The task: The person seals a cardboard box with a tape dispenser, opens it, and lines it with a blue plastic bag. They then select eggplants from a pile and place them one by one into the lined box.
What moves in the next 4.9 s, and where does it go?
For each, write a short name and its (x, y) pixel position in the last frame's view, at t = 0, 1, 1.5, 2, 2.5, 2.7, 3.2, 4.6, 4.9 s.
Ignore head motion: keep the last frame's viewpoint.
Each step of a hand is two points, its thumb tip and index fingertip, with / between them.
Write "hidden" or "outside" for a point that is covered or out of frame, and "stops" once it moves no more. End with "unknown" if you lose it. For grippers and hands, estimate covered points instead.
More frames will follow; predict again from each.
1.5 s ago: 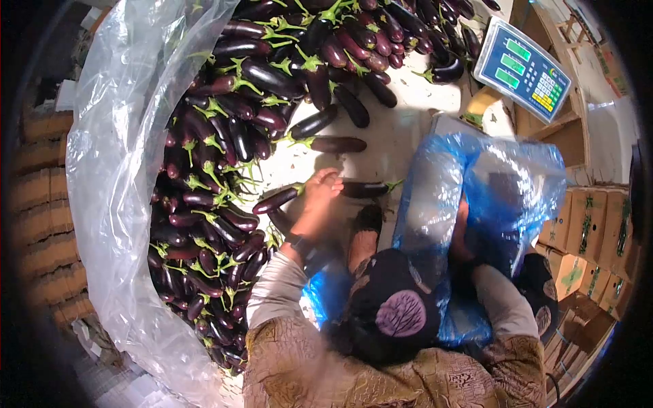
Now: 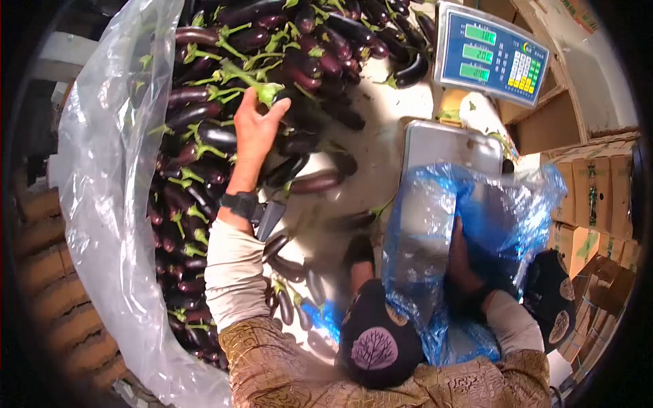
large glossy dark eggplant: (267, 108) (478, 315) (513, 333) (477, 255) (465, 249) (465, 249) (465, 249) hidden hidden
large plump dark eggplant: (219, 138) (219, 138) (219, 138) (219, 138) (222, 133) (228, 136) (252, 198) (473, 233) (472, 236)
left hand: (286, 102)/(272, 90) (487, 285)/(489, 268) (346, 242)/(352, 226) (284, 210)/(286, 202) (239, 142)/(245, 122) (244, 138)/(247, 127) (214, 207)/(220, 180) (397, 267)/(399, 248) (393, 272)/(395, 256)
right hand: (455, 222)/(440, 216) (482, 327)/(487, 278) (509, 320)/(506, 286) (466, 240)/(479, 213) (477, 349)/(483, 329) (463, 340)/(464, 322) (456, 311)/(454, 295) (461, 226)/(469, 213) (467, 242)/(476, 227)

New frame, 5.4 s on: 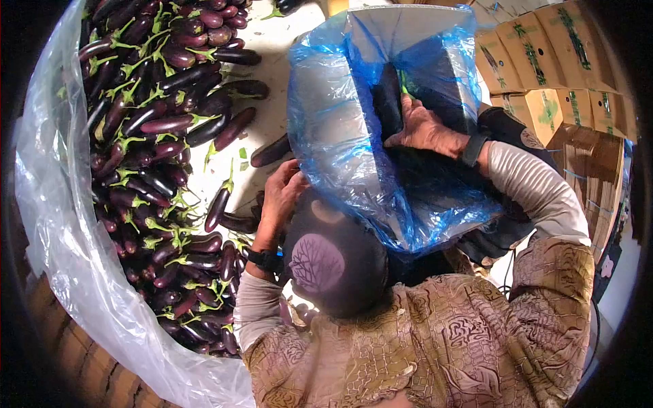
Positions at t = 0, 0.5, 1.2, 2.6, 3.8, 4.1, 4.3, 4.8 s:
large glossy dark eggplant: hidden hidden hidden (449, 128) (590, 182) (571, 172) (564, 166) (526, 187)
large plump dark eggplant: (390, 102) (415, 86) (441, 151) (346, 120) (463, 149) (431, 111) (417, 123) (409, 104)
left hand: (302, 172)/(303, 162) (268, 166)/(269, 154) (417, 179)/(452, 108) (346, 160)/(331, 97) (459, 136)/(489, 129) (431, 110)/(443, 108) (419, 115)/(423, 106) (388, 151)/(391, 147)
right hand: (387, 144)/(408, 104) (442, 74)/(436, 85) (505, 105)/(472, 149) (461, 119)/(452, 91) (593, 118)/(563, 152) (569, 94)/(544, 128) (561, 83)/(538, 110) (528, 161)/(506, 133)

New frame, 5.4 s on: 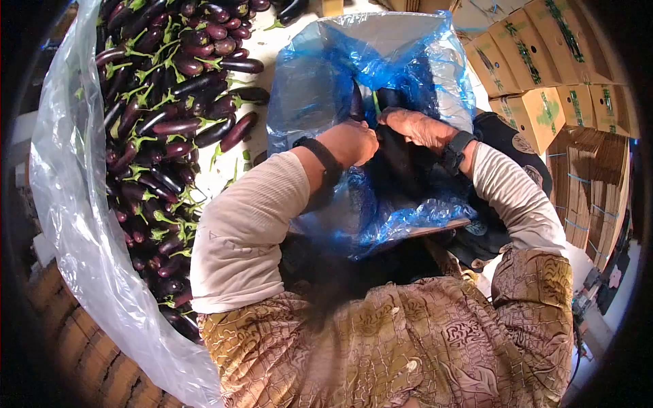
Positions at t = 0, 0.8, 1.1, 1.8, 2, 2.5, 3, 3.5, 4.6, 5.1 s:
large glossy dark eggplant: (396, 155) (385, 163) (383, 156) (373, 155) (371, 148) (385, 153) (390, 186) (387, 161) (458, 135) (498, 127)
blackish eggplant: (214, 133) (214, 133) (214, 133) (214, 133) (214, 133) (214, 133) (214, 133) (217, 129) (298, 143) (392, 146)
left hand: (360, 152)/(362, 151) (359, 154)/(357, 152) (357, 154)/(357, 151) (364, 129)/(377, 114) (281, 141)/(289, 114) (273, 218)/(270, 208) (231, 154)/(221, 144) (221, 136)/(202, 136) (287, 121)/(257, 68) (407, 129)/(381, 102)
right hand: (376, 116)/(374, 124) (373, 137)/(384, 115) (368, 165)/(386, 122) (370, 172)/(387, 115) (370, 173)/(391, 115) (392, 154)/(397, 137) (401, 173)/(400, 151) (400, 158)/(401, 140) (470, 126)/(447, 112) (494, 120)/(467, 104)

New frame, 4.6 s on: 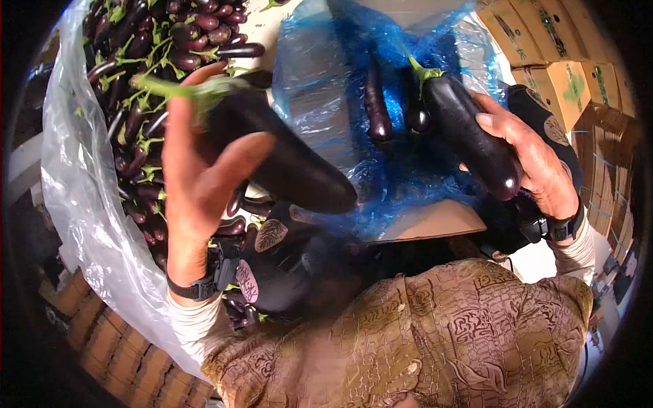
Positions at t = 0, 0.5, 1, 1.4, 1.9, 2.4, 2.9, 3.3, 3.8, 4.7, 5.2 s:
large glossy dark eggplant: (469, 133) (498, 123) (494, 125) (486, 120) (471, 121) (465, 138) (400, 152) (429, 128) stops
blackish eggplant: (281, 153) (399, 130) (392, 135) (393, 129) (391, 131) (397, 133) stops
blue plastic bag: (383, 117) (383, 117) (383, 117) (383, 117) (383, 117) (383, 117) (383, 117) (385, 100) (392, 107) (400, 150) (381, 154)
open cardboard box: (393, 128) (393, 128) (393, 128) (393, 128) (393, 128) (393, 128) (393, 128) (397, 111) (401, 127) stops
left hand: (261, 134)/(224, 75) (416, 110)/(385, 80) (408, 118)/(406, 101) (397, 126)/(392, 119) (389, 122)/(387, 108) (407, 115)/(392, 101) (405, 113)/(384, 100) (428, 138)/(411, 97) (381, 179)/(385, 163) (319, 276)/(327, 272) (261, 270)/(265, 258)
right hand: (485, 117)/(459, 94) (514, 106)/(482, 83) (513, 105)/(477, 84) (502, 103)/(474, 88) (481, 107)/(462, 95) (477, 124)/(460, 103) (474, 124)/(489, 80) (453, 99)/(482, 66) (468, 199)/(455, 174) (532, 188)/(529, 179) (430, 175)/(416, 158)

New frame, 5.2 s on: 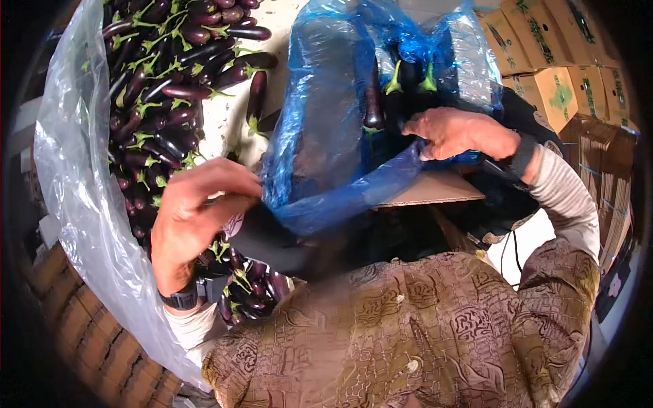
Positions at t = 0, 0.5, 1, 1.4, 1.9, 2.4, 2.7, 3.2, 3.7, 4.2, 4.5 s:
purple eggplant: hidden (243, 186) (243, 186) (243, 186) (243, 186) (243, 191) (226, 226) (195, 211) (193, 211) (180, 165) (248, 94)
blue plastic bag: (380, 114) (389, 75) stops
open cardboard box: (396, 112) (396, 112) (394, 86) (403, 79) (390, 80) (394, 83) (401, 87) stops
left hand: (245, 203)/(253, 188) (282, 224)/(284, 222) (285, 226)/(286, 223) (290, 233)/(287, 229) (264, 227)/(263, 226) (237, 195)/(247, 188) (223, 241)/(231, 222) (180, 233)/(195, 204) (166, 248)/(193, 208) (165, 208)/(193, 180) (199, 192)/(216, 174)
right hand: (424, 149)/(411, 132) (441, 194)/(433, 183) (423, 159)/(409, 158) (416, 174)/(402, 163) (439, 206)/(403, 194) (414, 207)/(424, 188) (410, 183)/(411, 161) (364, 177)/(364, 168) (295, 158)/(286, 146) (169, 108)/(167, 123) (275, 5)/(251, 39)

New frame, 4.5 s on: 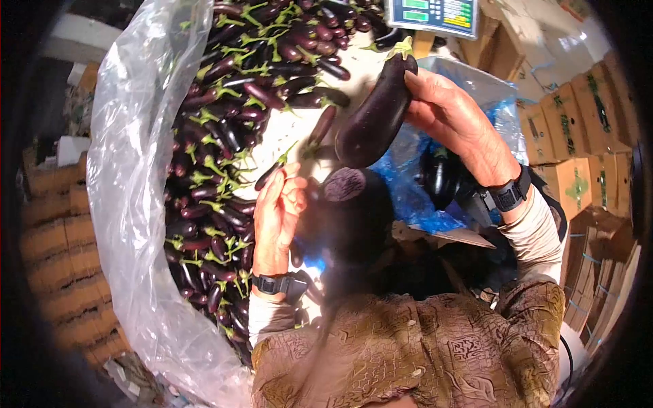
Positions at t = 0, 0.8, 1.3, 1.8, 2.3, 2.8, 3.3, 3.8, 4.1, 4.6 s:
purple eggplant: (375, 112) (431, 173) (448, 191) hidden hidden hidden hidden hidden hidden hidden
slender dark eggplant: (337, 150) (337, 150) (337, 150) (345, 151) (320, 137) (464, 141) (446, 132) (436, 131) (435, 139) (434, 134)
blue plastic bag: (449, 153) (449, 153) (449, 153) (426, 143) (437, 147) stops
open cardboard box: (451, 158) (451, 158) (451, 158) (432, 149) (443, 154) stops
left hand: (276, 173)/(294, 166) (310, 204)/(316, 202) (311, 196)/(315, 194) (333, 161)/(332, 146) (312, 161)/(314, 131) (343, 129)/(349, 122) (336, 165)/(338, 162) (338, 183)/(339, 181) (323, 172)/(316, 165) (318, 146)/(313, 141)
right hand: (412, 70)/(387, 81) (414, 169)/(419, 163) (436, 186)/(439, 181) (448, 249)/(434, 229) (439, 147)/(425, 105) (471, 147)/(469, 151) (440, 132)/(448, 132) (428, 149)/(446, 126) (428, 154)/(442, 125) (464, 201)/(459, 188)

